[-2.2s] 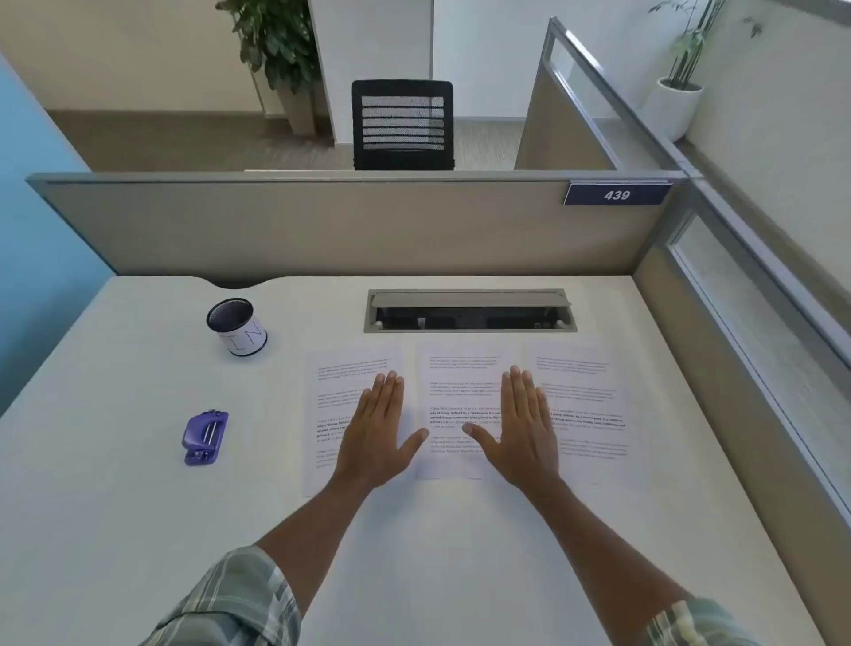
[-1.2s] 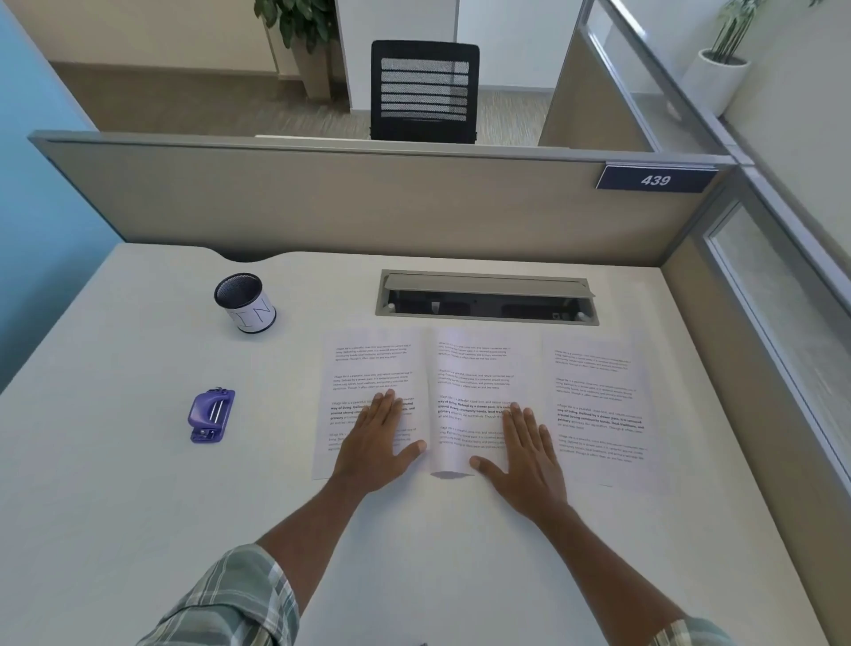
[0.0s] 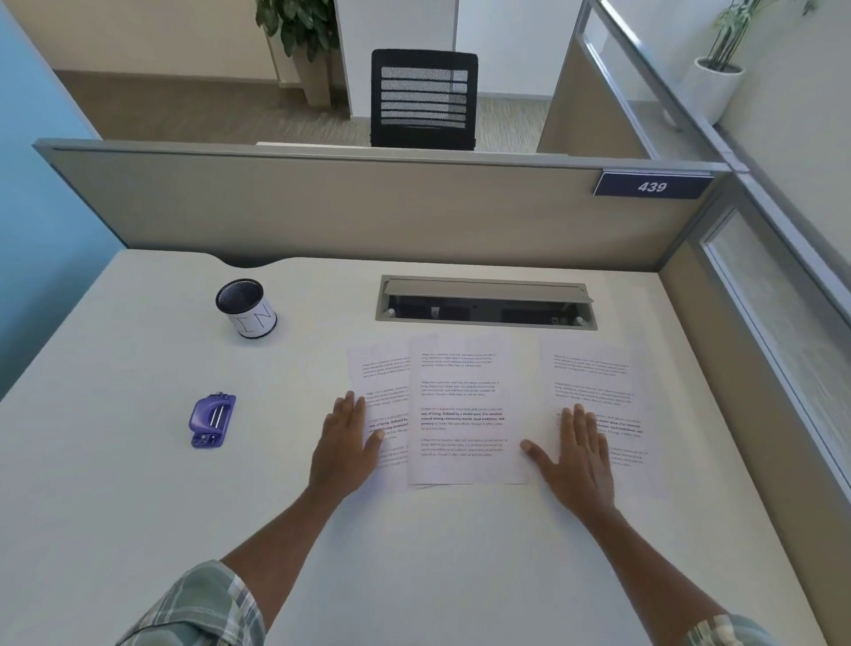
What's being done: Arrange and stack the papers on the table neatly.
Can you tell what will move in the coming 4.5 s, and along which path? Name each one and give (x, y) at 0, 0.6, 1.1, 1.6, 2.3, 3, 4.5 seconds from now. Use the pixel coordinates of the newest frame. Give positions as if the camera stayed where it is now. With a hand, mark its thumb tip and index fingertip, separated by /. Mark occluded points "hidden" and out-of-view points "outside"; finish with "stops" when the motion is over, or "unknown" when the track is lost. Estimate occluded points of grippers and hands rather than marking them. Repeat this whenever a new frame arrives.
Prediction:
printed white paper sheet: (464, 408) (453, 412) (445, 415) (443, 416) (443, 415) (519, 413) (553, 423)
printed white paper sheet: (600, 413) (559, 409) (547, 411) (572, 409) (572, 409) (572, 409) hidden
left hand: (375, 429)/(355, 396) (389, 434)/(382, 397) (411, 440)/(389, 397) (418, 449)/(392, 399) (419, 449)/(391, 400) (485, 464)/(465, 406) (521, 468)/(518, 430)
right hand: (529, 441)/(575, 410) (501, 450)/(541, 412) (485, 455)/(526, 414) (481, 479)/(516, 430) (461, 441)/(490, 431) (586, 420)/(580, 416) (597, 426)/(604, 418)

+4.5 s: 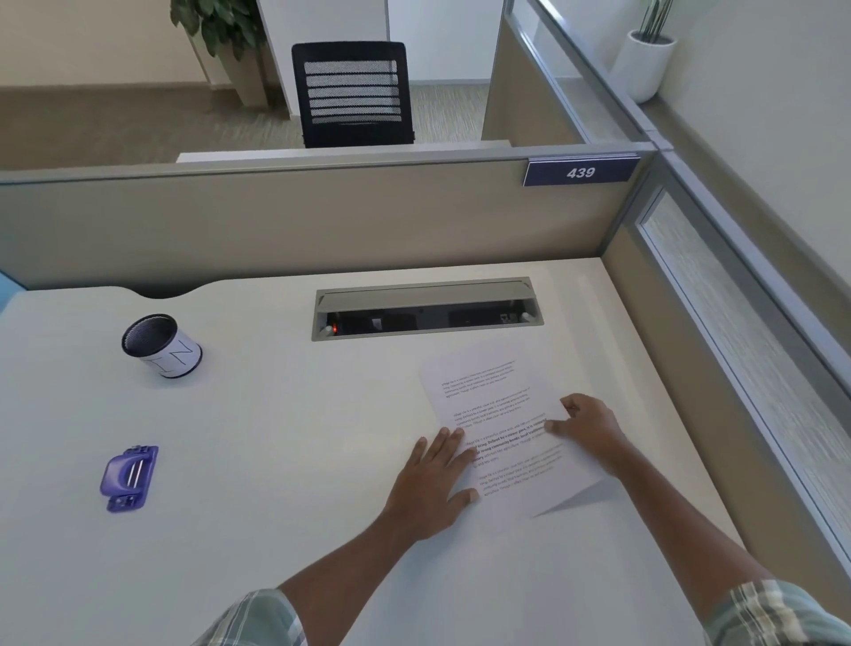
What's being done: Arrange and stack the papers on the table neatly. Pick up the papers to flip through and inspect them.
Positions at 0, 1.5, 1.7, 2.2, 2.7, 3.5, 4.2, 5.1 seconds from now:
printed white paper sheet: (505, 429) (389, 363) (385, 360) (389, 383) (382, 393) (378, 392) (333, 363) (383, 409)
left hand: (470, 485)/(467, 443) (332, 374)/(335, 356) (324, 376)/(328, 353) (329, 397)/(329, 373) (337, 389)/(330, 370) (333, 389)/(329, 370) (294, 380)/(289, 360) (327, 413)/(325, 401)
right hand: (546, 429)/(552, 419) (452, 378)/(453, 355) (449, 376)/(450, 355) (436, 395)/(434, 373) (413, 405)/(416, 380) (407, 415)/(409, 387) (421, 426)/(424, 403) (449, 421)/(454, 409)

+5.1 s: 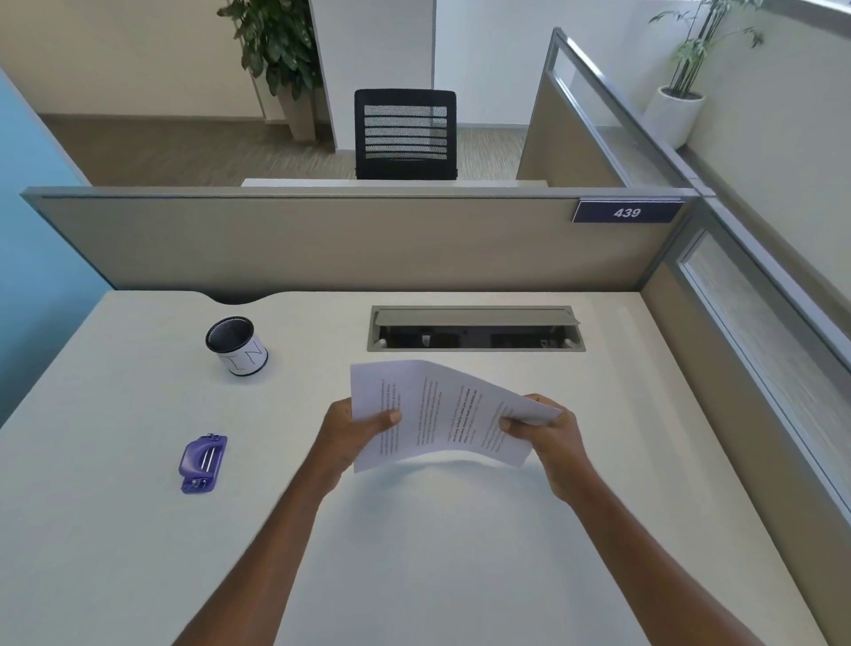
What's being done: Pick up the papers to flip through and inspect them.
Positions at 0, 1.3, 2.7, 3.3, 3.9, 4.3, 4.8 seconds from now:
printed white paper sheet: (445, 413) (446, 430) (441, 407) (443, 412) (443, 415) (444, 418) (417, 398)
left hand: (398, 411)/(392, 402) (394, 430)/(385, 417) (419, 412)/(414, 399) (421, 422)/(407, 410) (419, 423)/(407, 413) (418, 426)/(411, 420) (400, 410)/(392, 395)
right hand: (506, 429)/(510, 419) (496, 450)/(499, 426) (478, 407)/(475, 390) (465, 429)/(464, 408) (462, 429)/(462, 407) (460, 432)/(460, 411) (476, 434)/(472, 416)

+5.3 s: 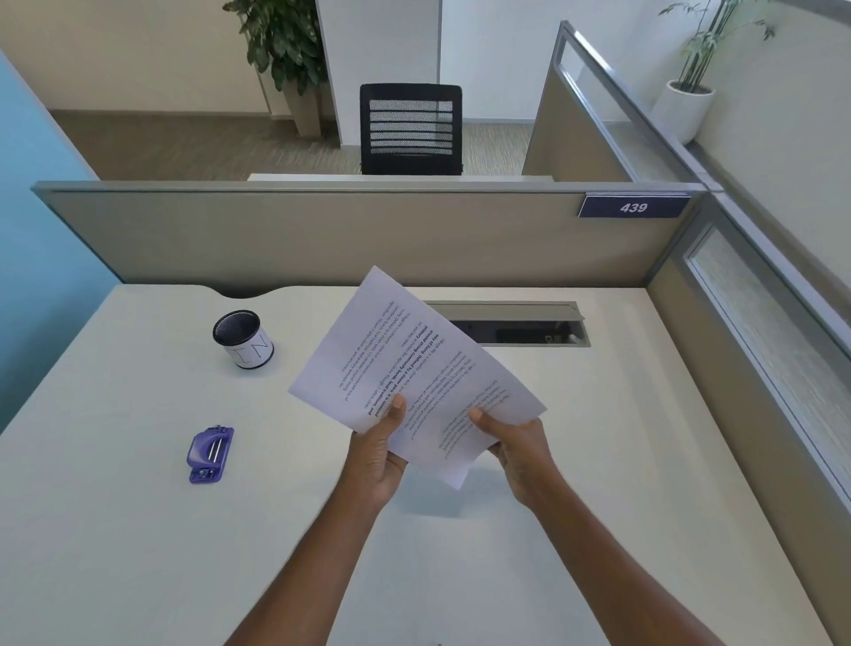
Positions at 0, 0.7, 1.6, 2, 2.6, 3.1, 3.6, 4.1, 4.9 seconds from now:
printed white paper sheet: (416, 377) (444, 396) (443, 414) (444, 416) (443, 415) (434, 367) (453, 385) (454, 410) (450, 419)
left hand: (408, 403)/(393, 375) (395, 389)/(392, 375) (399, 415)/(389, 404) (402, 418)/(393, 406) (397, 417)/(386, 401) (389, 401)/(375, 378) (400, 414)/(394, 406) (408, 417)/(412, 415) (298, 439)/(302, 432)
right hand: (469, 418)/(478, 392) (499, 398)/(501, 381) (491, 424)/(493, 408) (491, 429)/(494, 412) (496, 430)/(497, 412) (498, 409)/(501, 398) (494, 410)/(495, 393) (498, 415)/(497, 402) (499, 426)/(498, 423)

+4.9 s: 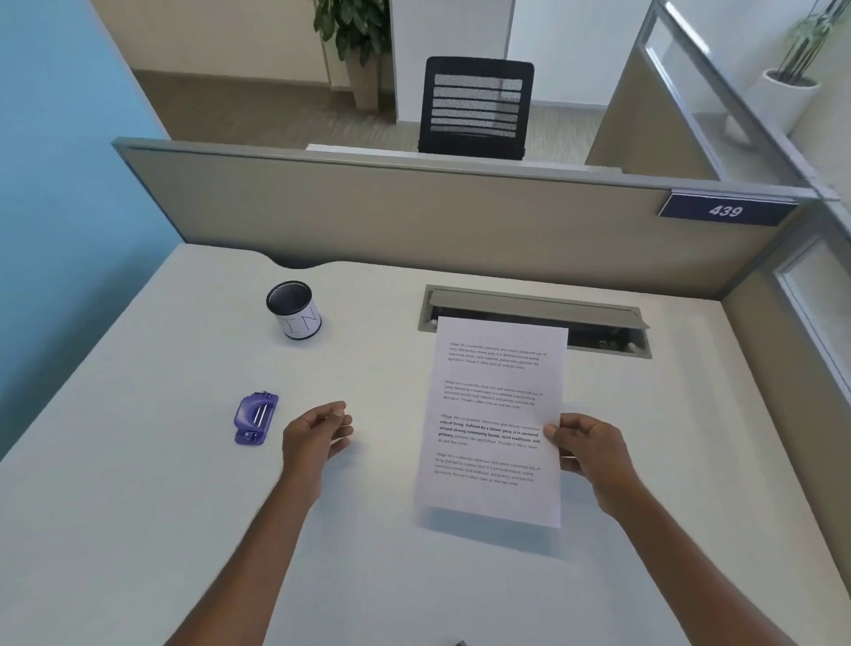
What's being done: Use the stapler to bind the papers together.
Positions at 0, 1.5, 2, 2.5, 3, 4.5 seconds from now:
printed white paper sheet: (495, 417) (505, 441) (539, 456) (541, 461) (530, 458) (517, 451)
purple hole punch: (255, 418) (347, 417) (440, 424) (456, 434) stops
left hand: (339, 416)/(344, 410) (343, 410)/(343, 406) (435, 419)/(433, 415) (453, 429)/(449, 426) (453, 425)/(446, 421) (458, 421)/(444, 418)
right hand: (547, 433)/(545, 428) (561, 451)/(556, 445) (593, 469)/(589, 463) (593, 473)/(589, 469) (582, 469)/(578, 465) (567, 449)/(592, 467)

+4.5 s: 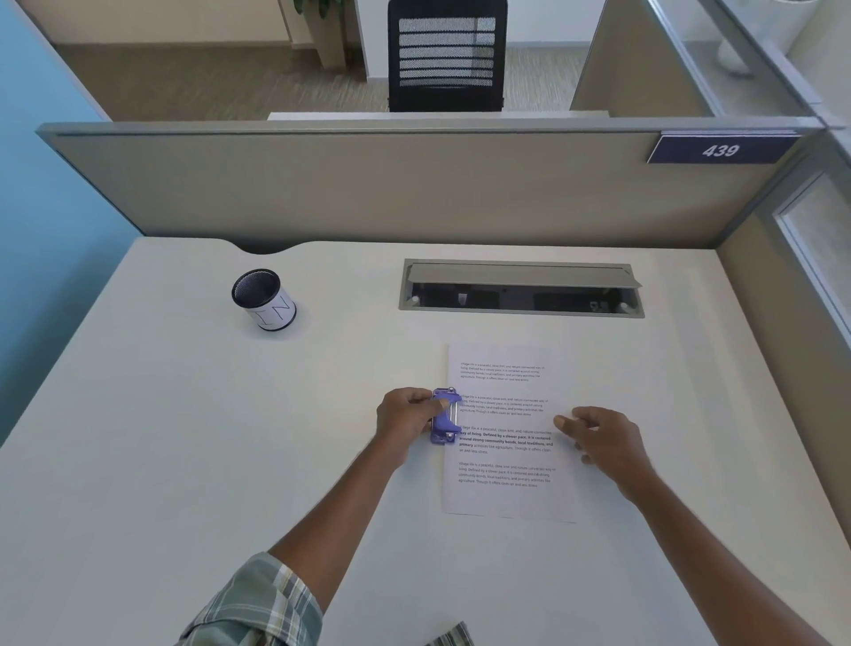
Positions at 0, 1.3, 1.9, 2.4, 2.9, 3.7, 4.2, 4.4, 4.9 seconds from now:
printed white paper sheet: (509, 428) (507, 429) (507, 429) (507, 429) (507, 429) (509, 428) (510, 425) (522, 424) (546, 425)
left hand: (446, 404)/(432, 400) (440, 416)/(430, 410) (447, 410)/(432, 415) (468, 493)/(464, 496) (470, 494)/(467, 495) (471, 494)/(467, 493) (467, 493)/(468, 495) (453, 488)/(458, 492) (444, 453)/(452, 462)
right hand: (560, 422)/(587, 437) (568, 427)/(583, 429) (564, 447)/(579, 439) (564, 487)/(580, 474) (556, 488)/(581, 473) (556, 437)/(565, 443) (564, 440)/(570, 437) (577, 443)/(583, 441) (605, 450)/(609, 448)

